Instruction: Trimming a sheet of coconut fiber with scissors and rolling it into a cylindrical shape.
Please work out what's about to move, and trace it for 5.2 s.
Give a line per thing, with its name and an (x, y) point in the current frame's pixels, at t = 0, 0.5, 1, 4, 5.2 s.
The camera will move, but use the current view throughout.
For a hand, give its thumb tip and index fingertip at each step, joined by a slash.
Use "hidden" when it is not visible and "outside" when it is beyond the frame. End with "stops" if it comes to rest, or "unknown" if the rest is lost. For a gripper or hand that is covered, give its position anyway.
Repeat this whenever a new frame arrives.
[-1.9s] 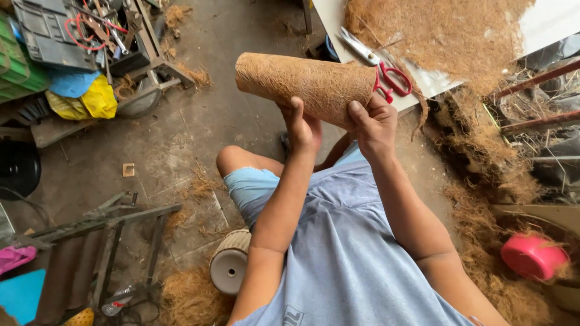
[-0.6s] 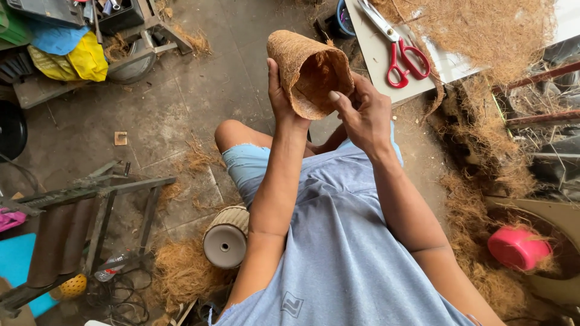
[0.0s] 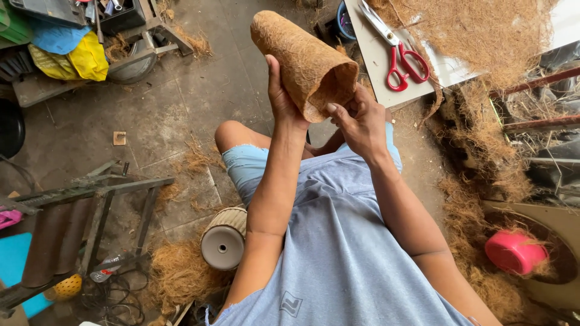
rolled coconut fiber cylinder: (304, 65) (323, 60) (354, 67) outside outside
left hand: (270, 59)/(302, 43) (312, 60)/(318, 42) (352, 68)/(341, 49) (437, 33)/outside outside
right hand: (328, 102)/(336, 88) (350, 117)/(348, 120) (409, 107)/(398, 84) unknown

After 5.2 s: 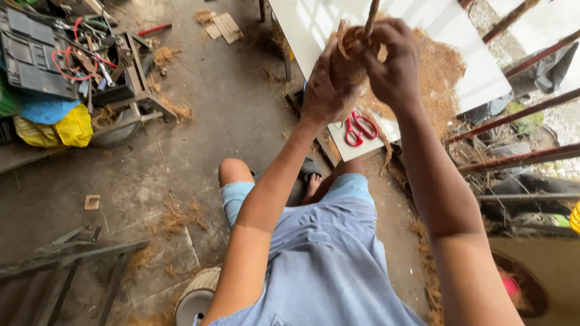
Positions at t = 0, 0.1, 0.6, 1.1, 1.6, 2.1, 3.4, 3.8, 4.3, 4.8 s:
rolled coconut fiber cylinder: (349, 60) (349, 66) (358, 68) (347, 79) (356, 79) (376, 102) (309, 118) (301, 127) (302, 127) (299, 114)
coconut fiber flower on a long stem: (372, 18) (371, 29) (367, 28) outside outside (402, 15) (312, 35) (316, 42) (311, 47) (289, 54)
left hand: (357, 82)/(330, 36) (357, 85)/(330, 37) (367, 83)/(335, 33) (357, 79)/(337, 34) (361, 86)/(352, 46) (386, 117)/(369, 61) (297, 102)/(290, 71) (298, 88)/(297, 93) (295, 81)/(304, 89) (290, 76)/(299, 79)
right hand: (356, 44)/(361, 42) (363, 41)/(367, 40) (383, 31)/(368, 15) (381, 95)/(387, 76) (353, 135)/(351, 129) (364, 153)/(365, 150) (301, 146)/(296, 149) (316, 156)/(317, 159) (315, 157)/(315, 159) (308, 159)/(309, 144)

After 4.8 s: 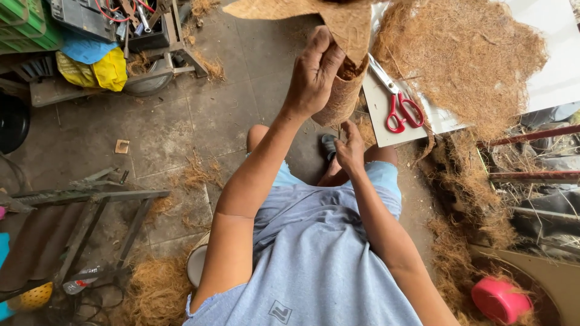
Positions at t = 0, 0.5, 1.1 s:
coconut fiber flower on a long stem: (343, 18) (313, 26) (300, 36)
left hand: (340, 45)/(348, 49) (316, 36)/(327, 39) (298, 32)/(308, 39)
right hand: (336, 140)/(339, 124) (343, 131)/(343, 127) (351, 135)/(352, 148)

